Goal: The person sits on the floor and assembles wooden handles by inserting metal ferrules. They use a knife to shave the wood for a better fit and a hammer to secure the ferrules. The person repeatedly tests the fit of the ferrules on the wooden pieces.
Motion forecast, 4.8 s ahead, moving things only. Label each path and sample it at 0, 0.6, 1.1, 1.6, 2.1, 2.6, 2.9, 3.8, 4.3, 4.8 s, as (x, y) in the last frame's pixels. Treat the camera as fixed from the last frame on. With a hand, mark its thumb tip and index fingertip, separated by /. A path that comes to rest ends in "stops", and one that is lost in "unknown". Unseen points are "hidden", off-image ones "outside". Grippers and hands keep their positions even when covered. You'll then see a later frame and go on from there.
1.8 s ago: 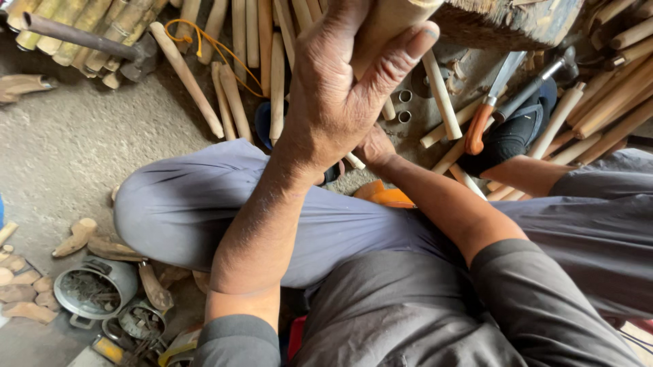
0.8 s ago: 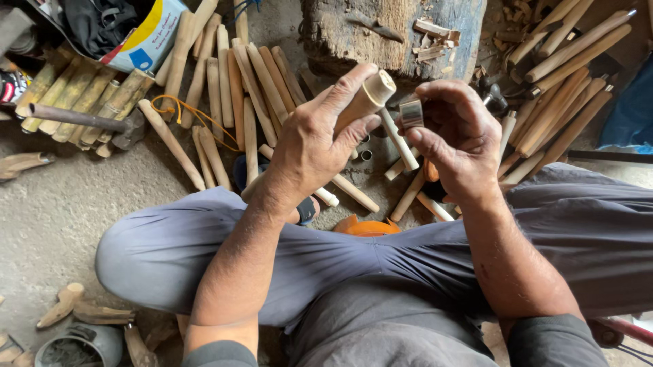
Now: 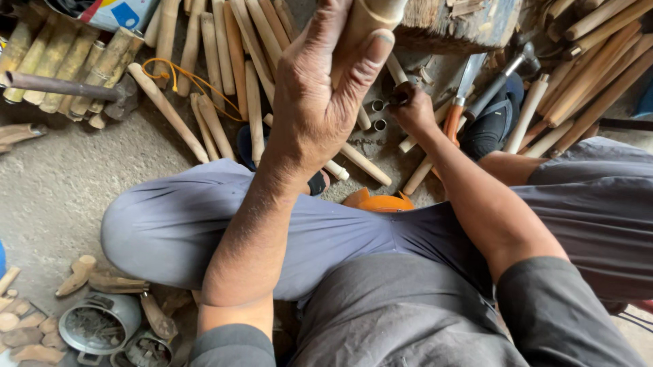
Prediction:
tapered wooden handle: (359, 36) (362, 17) (377, 51) (376, 105) (389, 111) (433, 132) (552, 106) (558, 80) (544, 77) (556, 81)
metal ferrule ring: hidden hidden hidden (479, 74) (474, 86) (509, 116) outside outside outside outside
left hand: (384, 51)/outside (375, 39)/outside (413, 67)/outside (438, 111)/(438, 41) (444, 126)/(450, 48) (463, 157)/(447, 50) (449, 131)/(440, 47) (82, 115)/(60, 91) (61, 151)/(102, 147) (65, 132)/(66, 142)
right hand: (386, 107)/(392, 93) (355, 81)/(364, 56) (403, 99)/(403, 60) (464, 105)/(489, 50) (452, 113)/(466, 67) (481, 110)/(504, 76) (626, 115)/outside (634, 119)/outside (613, 116)/outside (619, 115)/outside

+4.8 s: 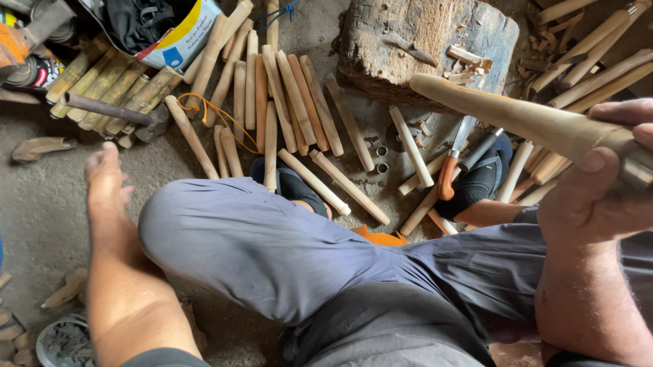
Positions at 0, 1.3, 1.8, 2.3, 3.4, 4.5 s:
tapered wooden handle: (525, 118) (502, 165) (414, 180) (371, 169) (442, 159) hidden
metal ferrule ring: (637, 170) (530, 188) (514, 174) (480, 166) (474, 155) hidden
left hand: (102, 143)/(97, 154) (505, 182)/(531, 95) (485, 193)/(494, 148) (461, 185)/(442, 155) (467, 173)/(464, 149) (416, 32)/(401, 49)
right hand: (572, 142)/(615, 123) (503, 166)/(541, 145) (505, 196)/(521, 147) (468, 180)/(479, 146) (467, 171)/(485, 123) (448, 151)/(450, 148)

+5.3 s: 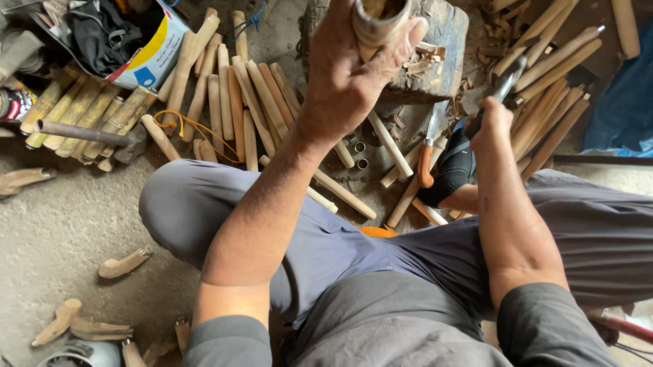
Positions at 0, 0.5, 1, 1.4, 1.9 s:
tapered wooden handle: (371, 41) (402, 14) (378, 34) (432, 29) (459, 15)
metal ferrule ring: (382, 12) (409, 7) (437, 1) outside outside
steel hammer with black grip: (500, 92) hidden (607, 191) outside hidden
left hand: (403, 43)/(398, 17) (423, 28)/(407, 51) outside (470, 26)/outside (497, 10)/outside
right hand: (483, 99)/(482, 101) (537, 102)/(559, 92) (478, 161)/(497, 144) (549, 164)/(568, 150) outside

